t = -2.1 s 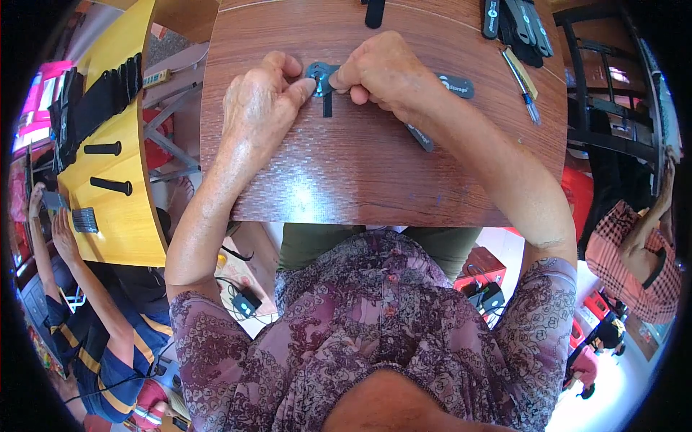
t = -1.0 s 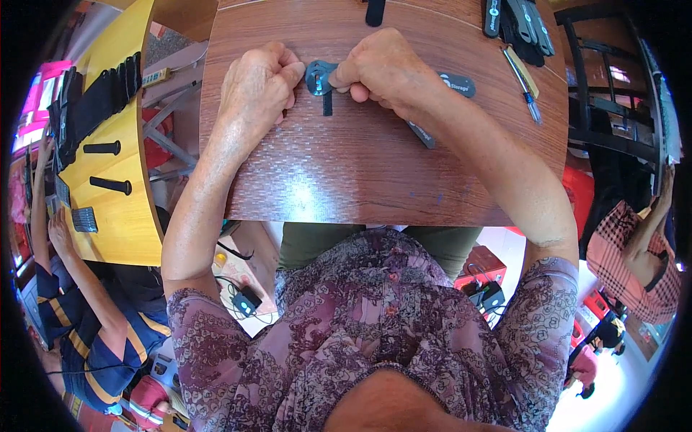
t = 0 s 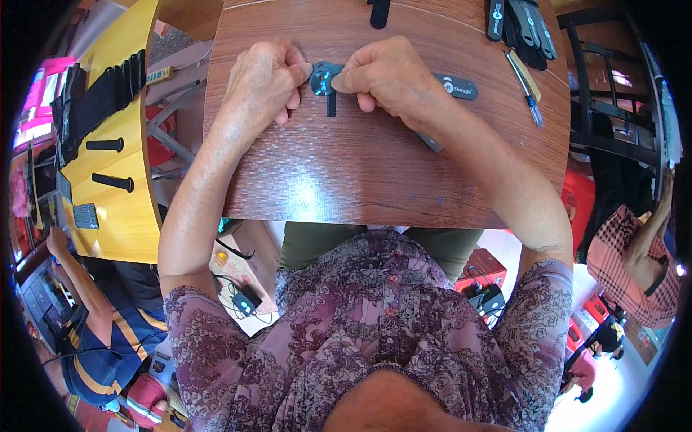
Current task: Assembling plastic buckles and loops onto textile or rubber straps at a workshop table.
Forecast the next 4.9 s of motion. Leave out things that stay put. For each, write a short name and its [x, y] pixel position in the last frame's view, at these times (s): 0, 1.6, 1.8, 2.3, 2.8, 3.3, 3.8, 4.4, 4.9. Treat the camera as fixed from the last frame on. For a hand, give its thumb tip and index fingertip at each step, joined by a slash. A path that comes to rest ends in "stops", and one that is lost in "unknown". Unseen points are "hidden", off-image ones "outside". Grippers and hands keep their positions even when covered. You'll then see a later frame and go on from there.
gray slotted strap with white logo: [328, 78] [325, 104] [324, 103] [320, 99] [319, 106] [322, 112] [326, 90] [326, 84] [325, 81]
left hand: [305, 67]/[300, 77] [309, 66]/[298, 79] [308, 67]/[300, 76] [306, 58]/[302, 74] [311, 108]/[308, 116] [315, 112]/[310, 119] [296, 85]/[299, 89] [308, 88]/[306, 99] [295, 83]/[304, 86]
right hand: [339, 85]/[347, 91] [337, 128]/[337, 113] [337, 148]/[335, 135] [333, 106]/[337, 121] [329, 114]/[331, 104] [333, 121]/[340, 123] [337, 98]/[346, 109] [331, 87]/[339, 95] [333, 79]/[334, 84]

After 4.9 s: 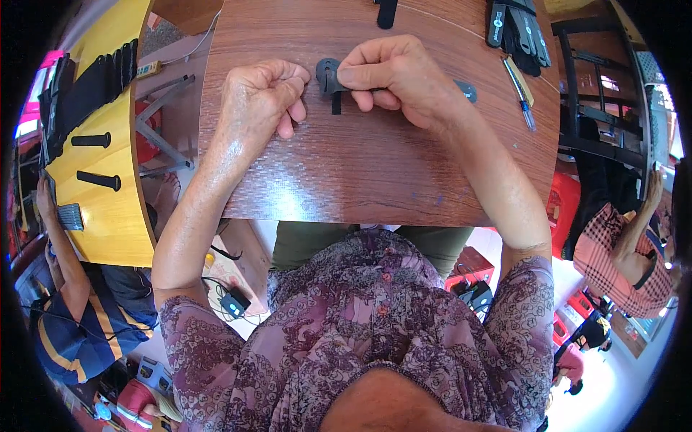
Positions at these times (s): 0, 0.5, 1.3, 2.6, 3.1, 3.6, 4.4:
left hand: [300, 78]/[308, 81] [300, 83]/[313, 71] [309, 82]/[311, 86] [316, 72]/[313, 85] [316, 80]/[315, 85] stops
right hand: [341, 75]/[341, 81] [345, 77]/[335, 76] [338, 75]/[340, 80] [342, 72]/[346, 80] [345, 71]/[348, 81] [349, 70]/[352, 83] [351, 72]/[352, 88]

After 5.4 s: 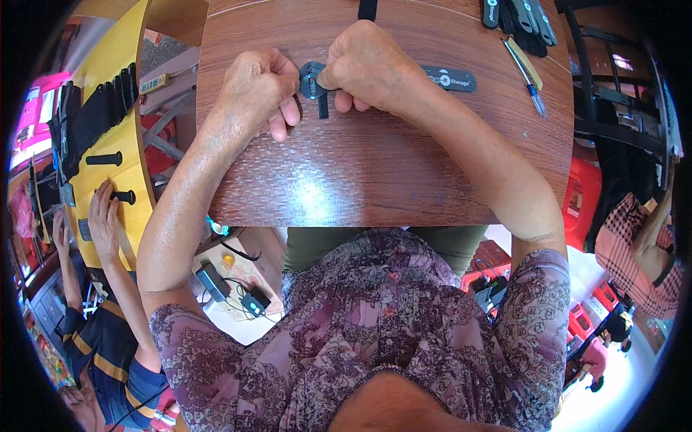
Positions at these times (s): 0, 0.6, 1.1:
left hand: [289, 81]/[295, 86] [299, 82]/[296, 87] [306, 82]/[298, 88]

